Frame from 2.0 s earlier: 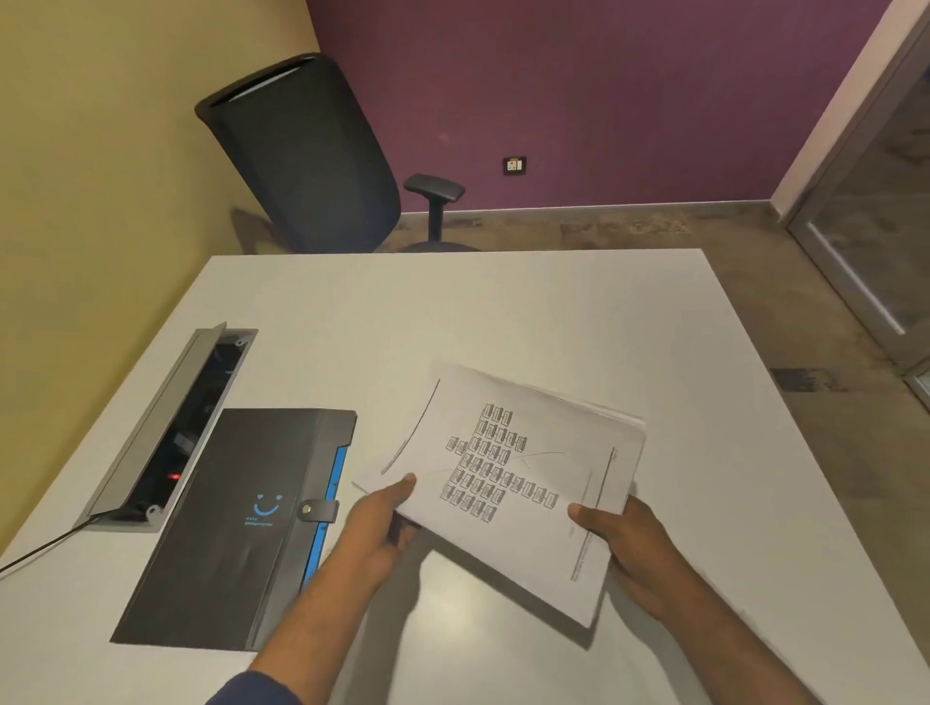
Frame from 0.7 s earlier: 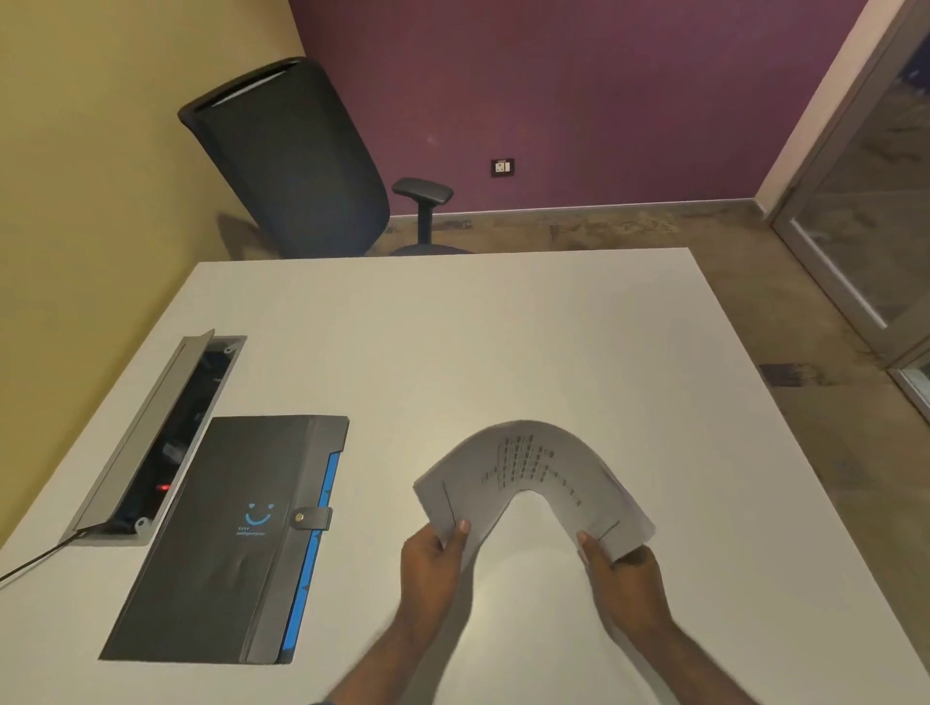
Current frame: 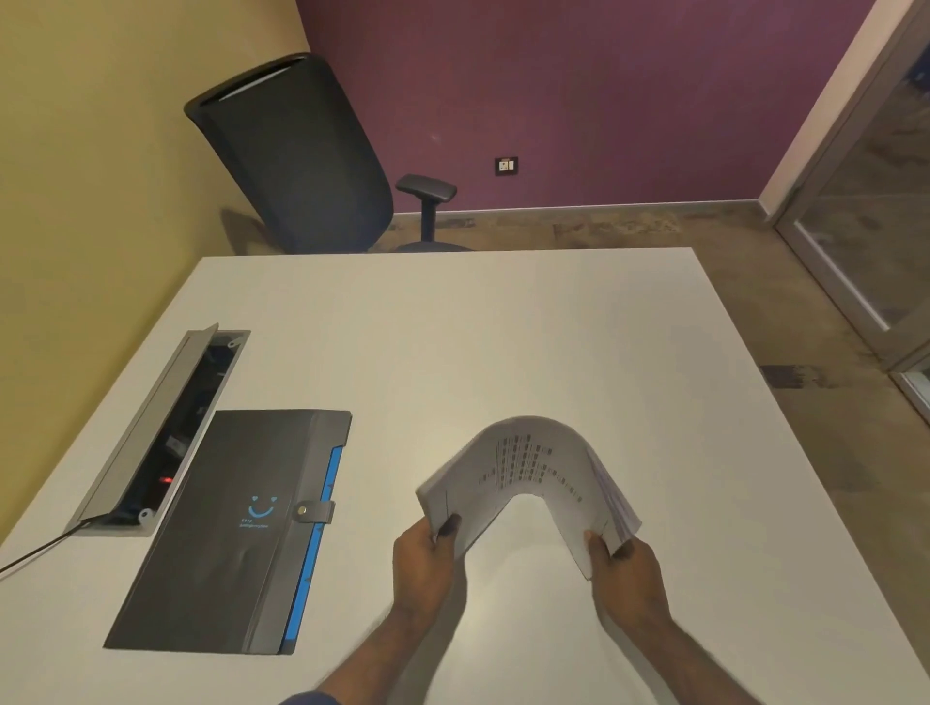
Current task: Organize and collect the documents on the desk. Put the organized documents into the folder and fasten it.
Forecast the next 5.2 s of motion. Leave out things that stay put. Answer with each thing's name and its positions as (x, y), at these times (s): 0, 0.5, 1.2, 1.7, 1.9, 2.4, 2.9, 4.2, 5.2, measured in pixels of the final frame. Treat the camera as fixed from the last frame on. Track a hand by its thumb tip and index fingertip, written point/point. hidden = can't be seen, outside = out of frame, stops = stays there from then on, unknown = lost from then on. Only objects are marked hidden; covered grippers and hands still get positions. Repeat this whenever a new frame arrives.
stack of printed white papers: (525, 456) (520, 464) (506, 462) (452, 460) (453, 472) (454, 491) (475, 496) (457, 474) (448, 462)
black and blue smiley folder: (240, 522) (240, 522) (240, 522) (240, 522) (240, 522) (240, 522) (234, 519) (286, 519) (300, 491)
left hand: (450, 519)/(454, 544) (424, 437)/(383, 410) (475, 489)/(481, 483) (412, 477)/(420, 473) (404, 482)/(416, 478) (402, 497)/(414, 499) (325, 527)/(290, 514) (381, 526)/(374, 536) (346, 479)/(342, 444)
right hand: (590, 535)/(603, 571) (566, 549)/(562, 525) (515, 563)/(515, 529) (579, 496)/(567, 496) (553, 465)/(536, 485) (506, 519)/(493, 500) (519, 525)/(512, 506) (504, 503)/(497, 482) (507, 469)/(483, 448)

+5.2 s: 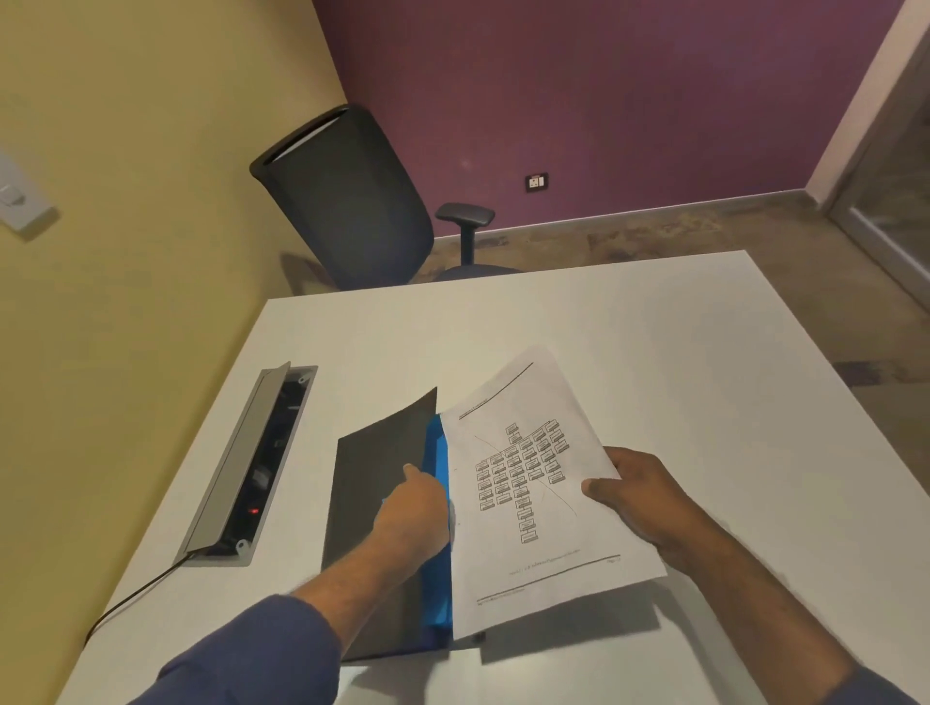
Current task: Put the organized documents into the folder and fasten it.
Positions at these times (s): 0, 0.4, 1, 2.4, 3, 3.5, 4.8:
stack of printed white papers: (532, 488) (528, 472) (522, 437) (519, 474) hidden hidden hidden
black and blue smiley folder: (388, 520) (412, 509) (449, 525) (483, 504) (478, 517) (480, 516) (476, 522)
left hand: (429, 507)/(421, 473) (449, 484)/(446, 470) (465, 522)/(478, 491) (520, 481)/(512, 449) (551, 541)/(552, 504) (521, 532)/(494, 486) (442, 528)/(406, 511)
right hand: (592, 493)/(567, 474) (583, 440)/(570, 434) (567, 404)/(556, 397) (542, 460)/(559, 438) (593, 495)/(582, 486) (547, 508)/(553, 499) (553, 537)/(565, 532)

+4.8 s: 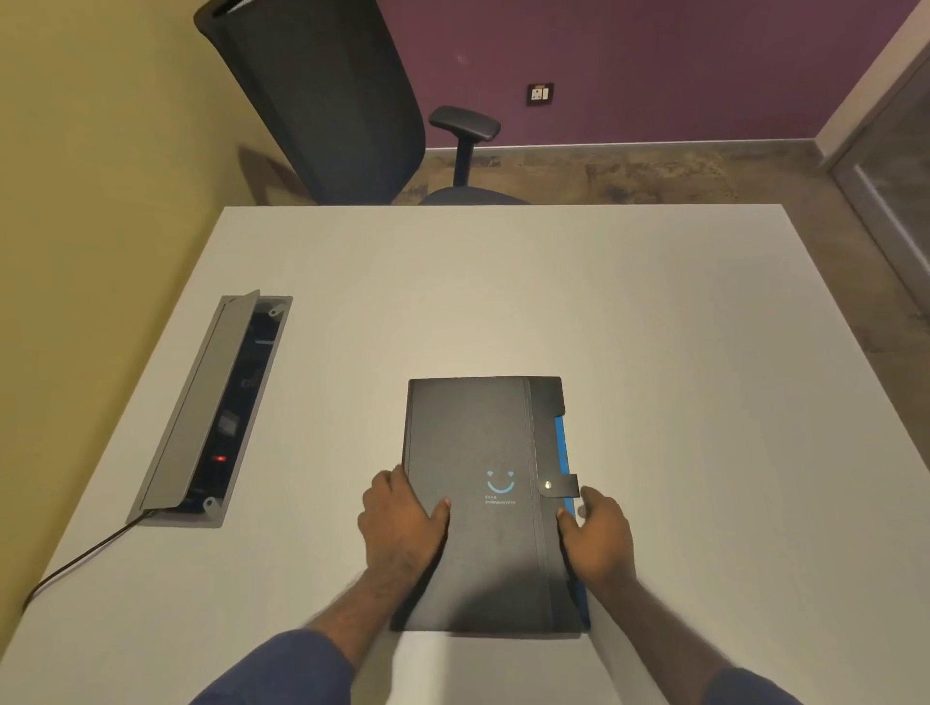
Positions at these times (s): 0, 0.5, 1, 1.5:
black and blue smiley folder: (488, 497) (466, 497) (350, 478) (316, 485)
left hand: (446, 498)/(404, 475) (389, 511)/(384, 499) (276, 492)/(270, 476) (253, 496)/(243, 478)
right hand: (566, 511)/(576, 504) (553, 503)/(550, 502) (435, 479)/(435, 475) (396, 490)/(399, 484)

